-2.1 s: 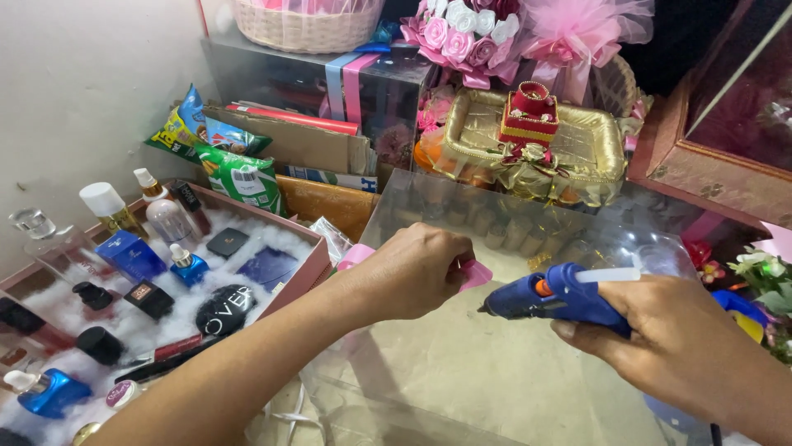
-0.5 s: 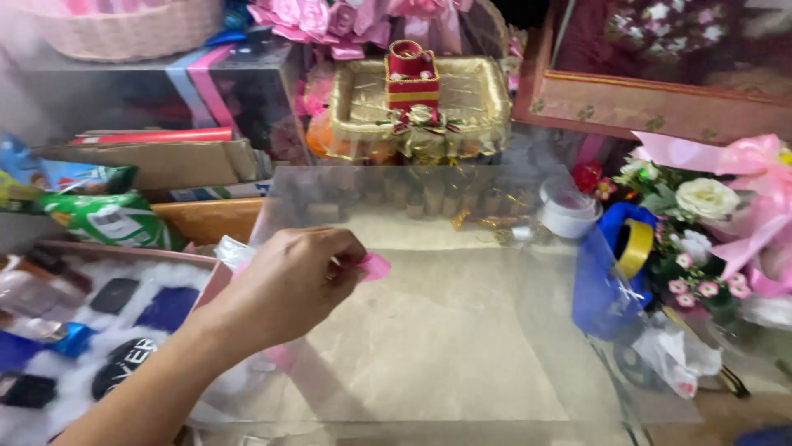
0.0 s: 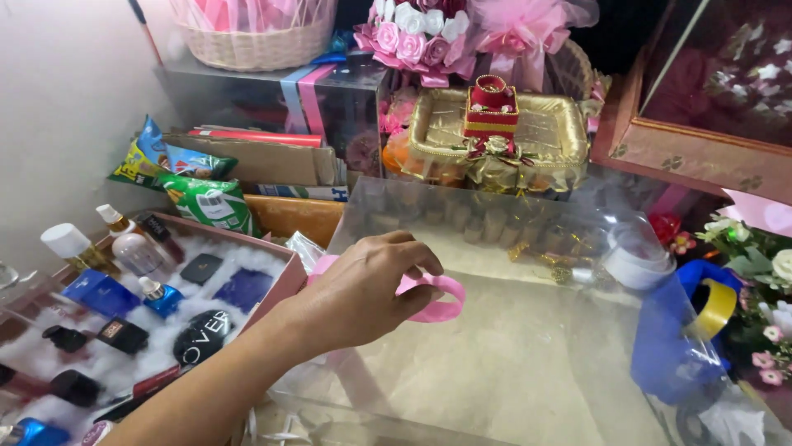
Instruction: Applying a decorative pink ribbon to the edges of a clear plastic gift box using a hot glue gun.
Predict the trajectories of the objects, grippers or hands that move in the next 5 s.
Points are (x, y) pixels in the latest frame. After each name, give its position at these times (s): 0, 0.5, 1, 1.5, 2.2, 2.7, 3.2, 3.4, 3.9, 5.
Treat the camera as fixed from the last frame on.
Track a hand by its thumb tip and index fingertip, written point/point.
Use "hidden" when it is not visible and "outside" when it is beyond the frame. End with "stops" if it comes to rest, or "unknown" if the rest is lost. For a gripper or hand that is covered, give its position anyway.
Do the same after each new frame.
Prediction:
pink satin ribbon strip: (443, 297) (425, 284) (391, 276) (416, 264) (437, 288) (442, 293) (457, 288) (471, 288) (526, 309) (596, 338)
left hand: (433, 287)/(435, 279) (420, 339)/(418, 305) (454, 378)/(420, 314) (465, 379)/(427, 318) (467, 386)/(430, 317) (474, 392)/(435, 320) (479, 406)/(442, 317) (481, 406)/(442, 321) (477, 409)/(454, 308) (469, 409)/(457, 310)

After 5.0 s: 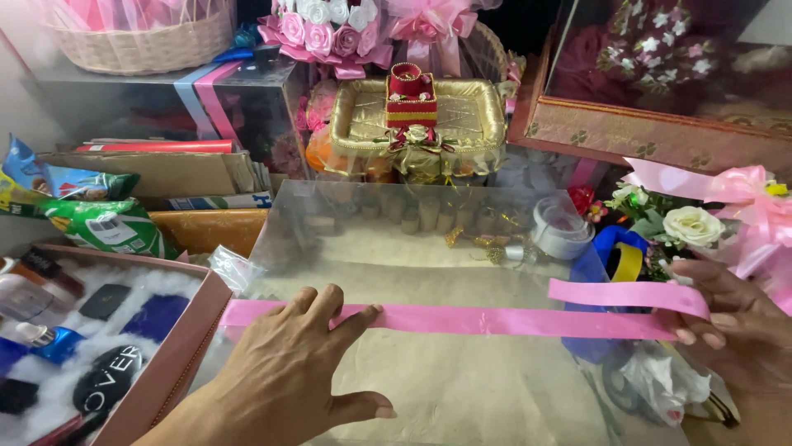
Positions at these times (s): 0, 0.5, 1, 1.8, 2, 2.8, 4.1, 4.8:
pink satin ribbon strip: (507, 322) (494, 320) (435, 320) (354, 332) (354, 332) (411, 301) (439, 266) (453, 271)
clear plastic box lid: (427, 316) (427, 316) (427, 316) (427, 316) (427, 316) (416, 306) (438, 298) (442, 303)
left hand: (392, 413)/(377, 311) (395, 411)/(378, 311) (398, 410)/(375, 311) (221, 297)/(231, 251) (254, 342)/(254, 296) (249, 326)/(242, 275) (296, 232)/(298, 202) (277, 241)/(281, 215)
right hand: (714, 322)/(677, 269) (766, 305)/(691, 289) (574, 366)/(540, 306) (542, 377)/(512, 312) (558, 363)/(532, 303) (617, 341)/(595, 300) (627, 340)/(606, 301) (630, 326)/(612, 296)

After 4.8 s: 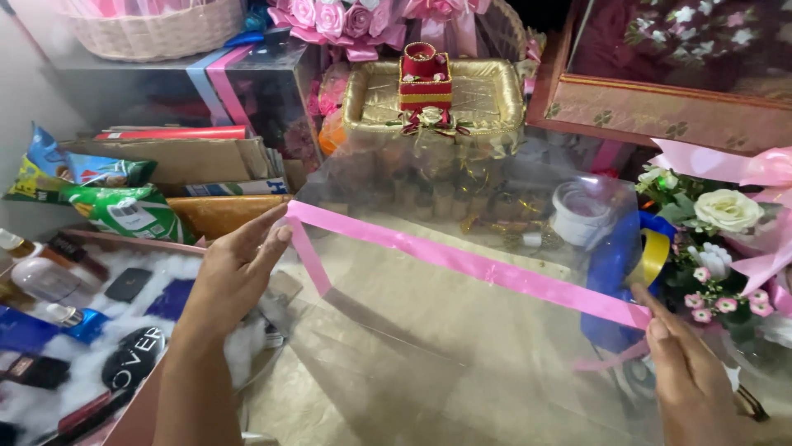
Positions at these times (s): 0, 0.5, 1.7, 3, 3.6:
pink satin ribbon strip: (468, 263) (458, 266) (476, 281) (469, 276) (469, 276)
left hand: (288, 230)/(292, 204) (286, 218)/(286, 199) (409, 294)/(396, 239) (323, 229)/(308, 195) (416, 310)/(412, 254)
right hand: (655, 320)/(636, 288) (639, 319)/(628, 301) (663, 348)/(644, 357) (693, 353)/(683, 325) (749, 333)/(728, 311)

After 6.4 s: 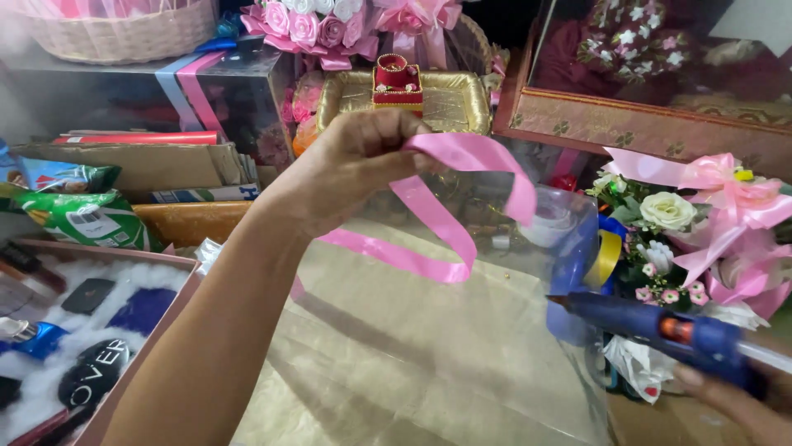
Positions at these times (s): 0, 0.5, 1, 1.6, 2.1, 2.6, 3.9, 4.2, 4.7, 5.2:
blue hot glue gun: (668, 332) (544, 279) (541, 274) (542, 267) (536, 265) (553, 279) (566, 259) (567, 270) (558, 266) (567, 274)
pink satin ribbon strip: (445, 235) (413, 236) (409, 236) (394, 265) (403, 266) (407, 265) (348, 244) stops
left hand: (430, 160)/(437, 164) (374, 177)/(381, 182) (377, 182)/(379, 192) (362, 232)/(371, 233) (370, 247)/(378, 241) (377, 248)/(383, 246) (571, 254)/(552, 218) (569, 228)/(546, 222) (551, 224)/(523, 233) (563, 235)/(531, 236)
right hand: (684, 371)/(702, 330) (552, 311)/(565, 323) (555, 305)/(568, 313) (549, 297)/(588, 309) (548, 294)/(566, 301) (565, 309)/(575, 301) (550, 297)/(538, 274) (537, 296)/(549, 291) (528, 294)/(526, 274) (540, 301)/(566, 295)

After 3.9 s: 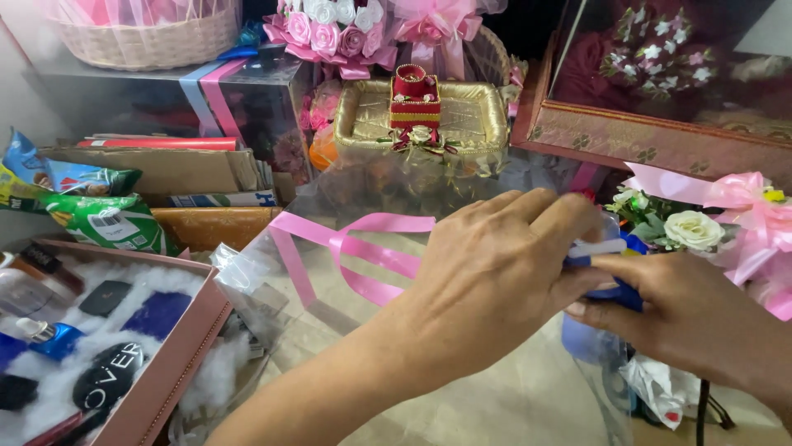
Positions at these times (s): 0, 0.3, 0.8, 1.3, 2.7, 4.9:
blue hot glue gun: (600, 275) (601, 286) (591, 282) (601, 290) (612, 301) hidden
pink satin ribbon strip: (374, 256) (374, 256) (374, 256) (374, 256) (374, 256) (423, 272)
left hand: (617, 273)/(593, 234) (612, 245)/(585, 237) (593, 240)/(561, 248) (606, 252)/(569, 252) (609, 262)/(580, 257) (385, 191)/(386, 186)
right hand: (577, 313)/(564, 288) (565, 311)/(576, 306) (555, 309)/(553, 288) (567, 317)/(594, 312) (572, 329)/(601, 320) (731, 380)/(745, 334)

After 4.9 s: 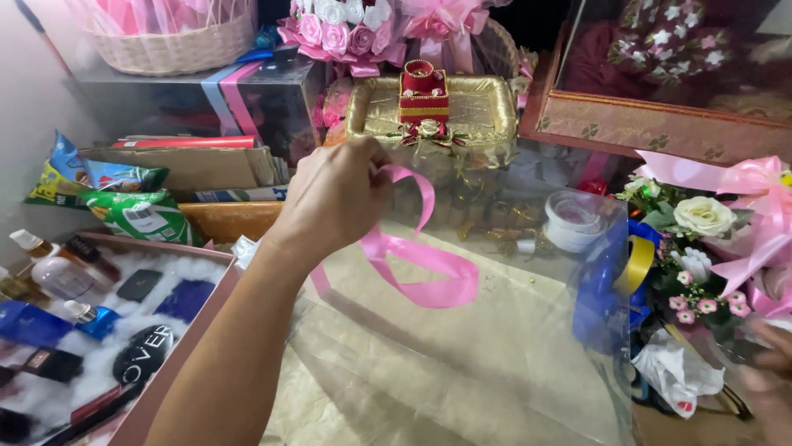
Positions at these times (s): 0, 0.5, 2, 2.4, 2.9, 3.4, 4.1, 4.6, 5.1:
pink satin ribbon strip: (421, 258) (461, 263) (521, 283) (528, 286) (528, 288) (533, 287) (541, 286) (527, 284) (494, 277)
left hand: (381, 178)/(383, 174) (519, 151)/(518, 139) (408, 273)/(410, 250) (449, 283)/(434, 246) (454, 296)/(430, 252) (513, 324)/(477, 277) (524, 344)/(486, 287) (520, 344)/(487, 285) (497, 317)/(481, 254)
right hand: (739, 368)/(755, 321) (485, 260)/(463, 245) (726, 342)/(695, 356) (717, 348)/(690, 357) (713, 351)/(692, 352) (717, 349)/(697, 350) (709, 346)/(687, 356) (681, 350)/(663, 354) (665, 413)/(629, 428)

